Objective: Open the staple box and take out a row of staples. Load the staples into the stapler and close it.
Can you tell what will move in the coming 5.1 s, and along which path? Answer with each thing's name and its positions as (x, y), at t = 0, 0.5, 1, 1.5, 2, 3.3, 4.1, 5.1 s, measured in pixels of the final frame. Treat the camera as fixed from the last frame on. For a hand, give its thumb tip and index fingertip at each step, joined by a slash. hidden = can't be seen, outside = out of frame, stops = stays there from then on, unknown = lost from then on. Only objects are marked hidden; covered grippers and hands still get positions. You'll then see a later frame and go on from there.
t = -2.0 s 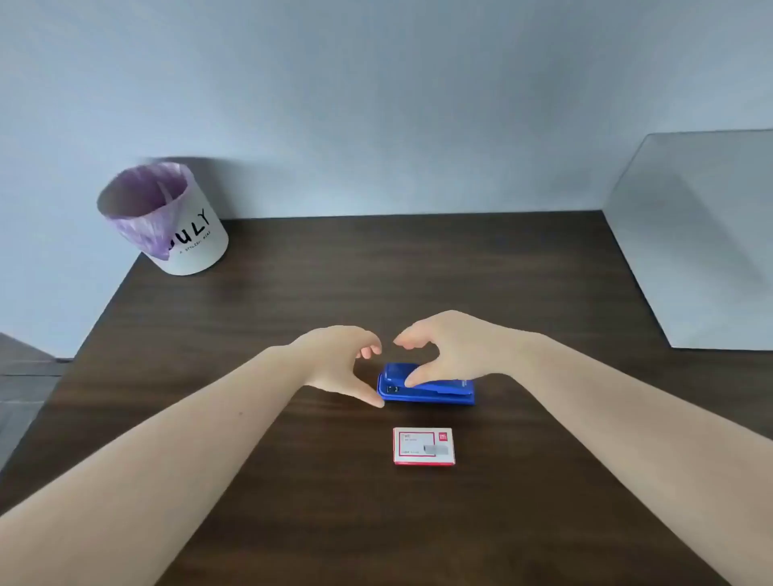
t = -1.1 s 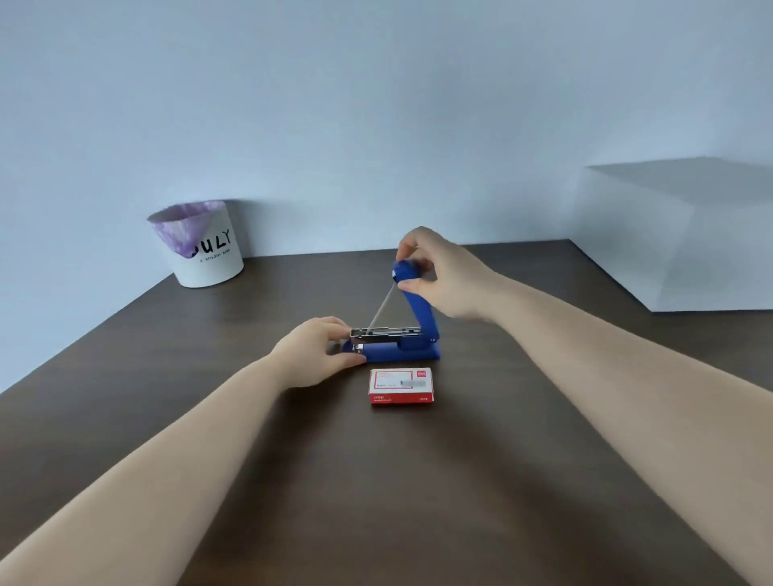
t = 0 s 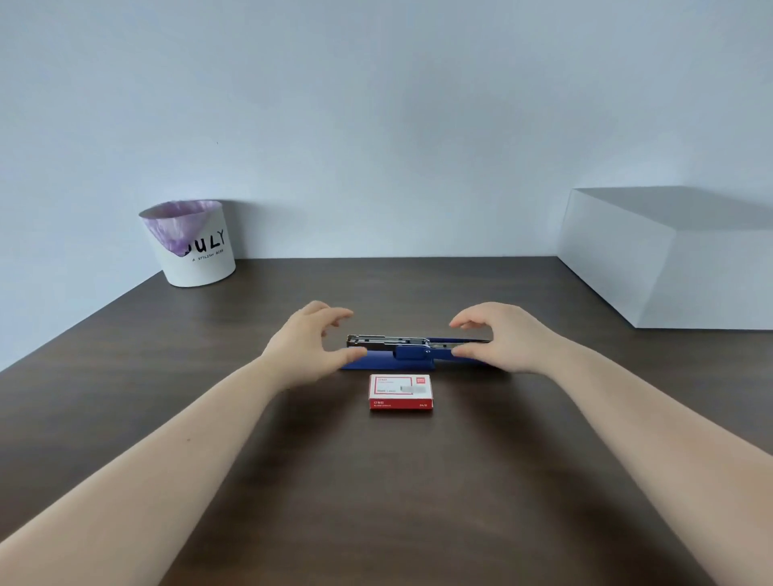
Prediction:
red and white staple box: (401, 391) (399, 384) (401, 376) (377, 379) (379, 385) (383, 389) stops
strip of metal staples: hidden hidden hidden (418, 384) (421, 388) (420, 370) (450, 335) (405, 325)
left hand: (363, 348)/(354, 316) (400, 402)/(389, 372) (396, 397)/(391, 363) (369, 399)/(365, 368) (374, 403)/(369, 374) (382, 408)/(377, 378) (383, 409)/(378, 377) (332, 315)/(339, 327)
right hand: (453, 349)/(449, 325) (428, 361)/(426, 364) (428, 369)/(419, 360) (441, 375)/(436, 374) (419, 385)/(412, 381) (428, 367)/(423, 371) (460, 338)/(440, 329) (401, 322)/(398, 309)

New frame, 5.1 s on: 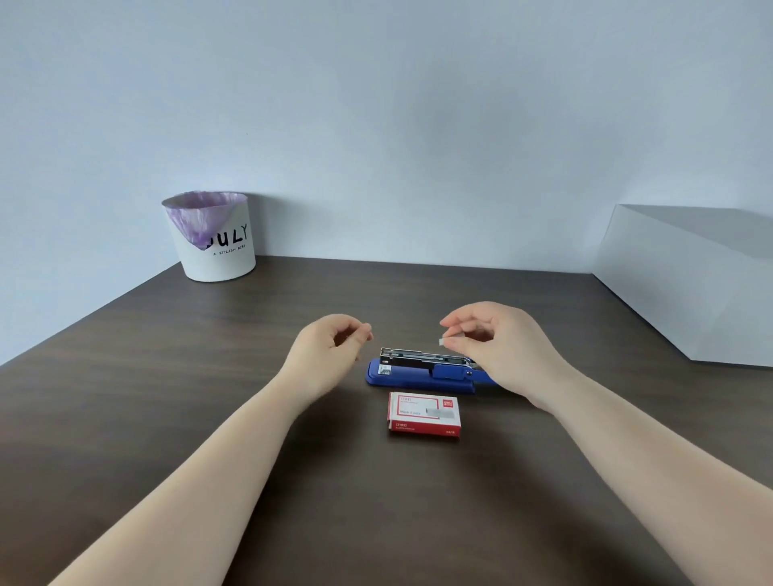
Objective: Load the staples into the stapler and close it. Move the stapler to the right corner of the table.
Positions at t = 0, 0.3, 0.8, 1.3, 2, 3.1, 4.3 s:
blue stapler: (432, 372) (432, 372) (425, 373) (424, 373) (438, 372) (420, 361) (568, 296)
strip of metal staples: (448, 342) (438, 350) (433, 353) hidden hidden hidden hidden
left hand: (367, 325)/(373, 338) (375, 365)/(387, 341) (389, 375)/(393, 356) (390, 376)/(393, 358) (391, 376)/(394, 360) (392, 377)/(394, 363) (505, 307)/(494, 317)
right hand: (444, 339)/(441, 324) (437, 346)/(430, 334) (427, 353)/(421, 340) (440, 353)/(436, 364) (470, 379)/(472, 356) (425, 362)/(413, 336) (583, 300)/(596, 304)

